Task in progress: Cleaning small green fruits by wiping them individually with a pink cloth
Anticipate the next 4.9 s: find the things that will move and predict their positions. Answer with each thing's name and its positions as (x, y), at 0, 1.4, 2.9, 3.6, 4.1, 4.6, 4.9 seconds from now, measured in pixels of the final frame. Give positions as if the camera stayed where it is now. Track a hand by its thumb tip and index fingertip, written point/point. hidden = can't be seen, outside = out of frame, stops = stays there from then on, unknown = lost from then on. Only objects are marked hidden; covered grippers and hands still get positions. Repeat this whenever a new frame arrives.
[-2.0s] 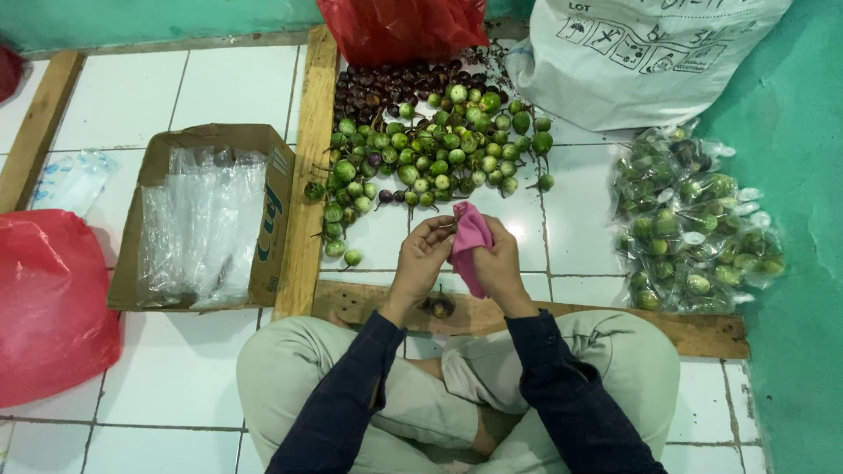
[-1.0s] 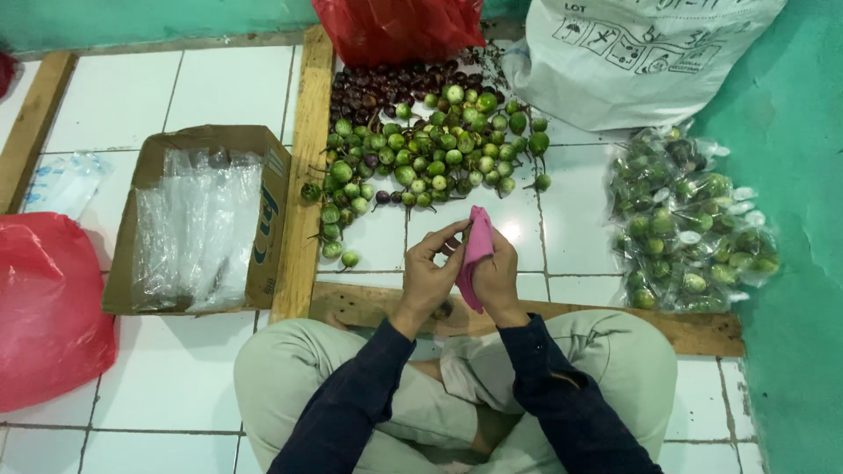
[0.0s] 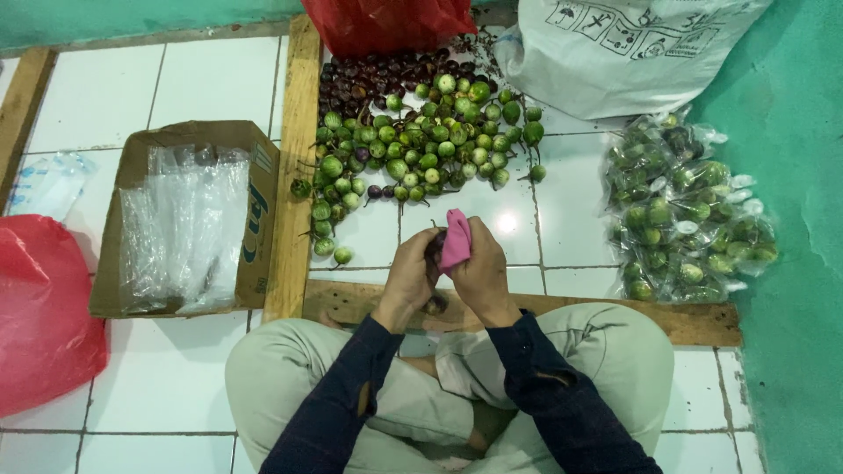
pink cloth: (456, 241) (465, 247) (472, 243) (471, 244) (462, 241) (454, 249) (463, 258)
small dark purple round eggplant: (437, 246) hidden (456, 221) (453, 229) (448, 232) (447, 238) (446, 241)
left hand: (438, 229)/(444, 231) (454, 244)/(461, 236) (446, 221)/(451, 209) (441, 219)/(452, 224) (441, 221)/(447, 233) (442, 222)/(447, 228) (442, 222)/(447, 225)
right hand: (453, 227)/(458, 244) (454, 227)/(451, 224) (481, 222)/(470, 215) (464, 219)/(456, 228) (454, 221)/(453, 244) (452, 231)/(454, 249) (455, 228)/(443, 243)

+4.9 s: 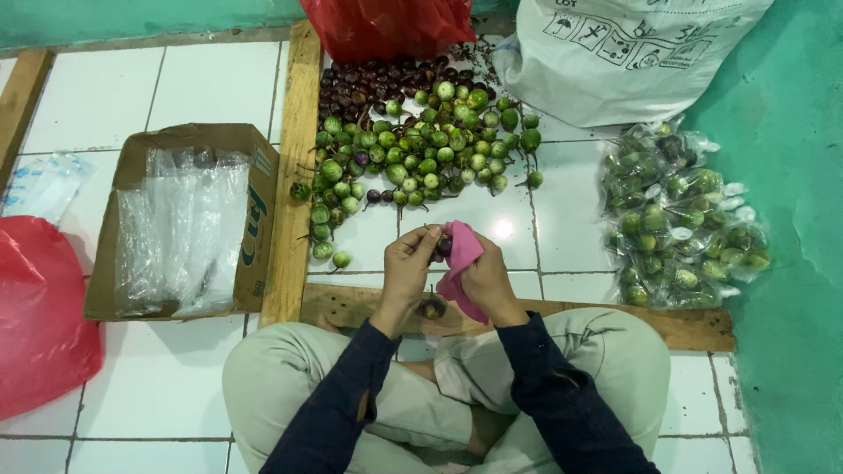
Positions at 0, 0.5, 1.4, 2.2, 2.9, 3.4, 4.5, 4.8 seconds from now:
pink cloth: (461, 263) (454, 269) (460, 262) (462, 256) (448, 257) (477, 251) (463, 264) (468, 261)
left hand: (439, 228)/(445, 230) (445, 228)/(451, 224) (446, 231)/(448, 226) (447, 257)/(450, 238) (439, 238)/(447, 237) (453, 241)/(458, 225) (457, 244)/(458, 227) (463, 243)/(462, 236)
right hand: (453, 233)/(441, 248) (457, 241)/(436, 254) (456, 232)/(438, 242) (452, 234)/(452, 237) (441, 238)/(454, 241) (472, 220)/(461, 231) (464, 241)/(444, 235) (462, 236)/(443, 231)

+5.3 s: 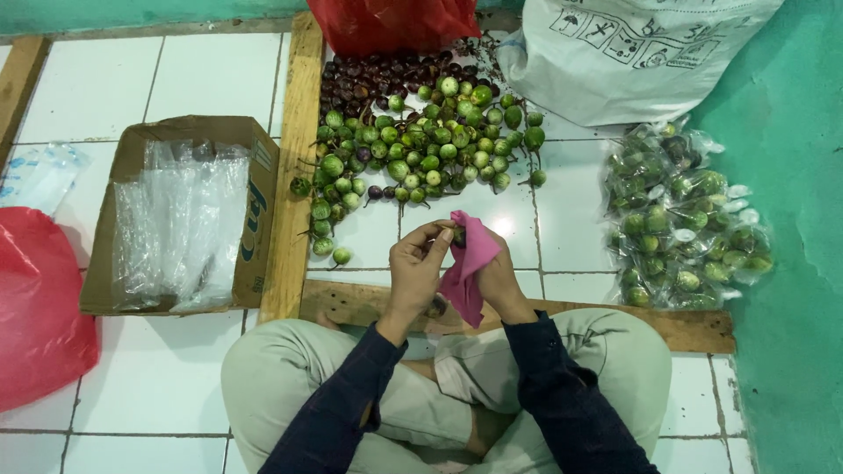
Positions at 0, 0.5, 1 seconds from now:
right hand: (456, 231)/(446, 224) (457, 231)/(454, 240) (457, 239)/(456, 246)

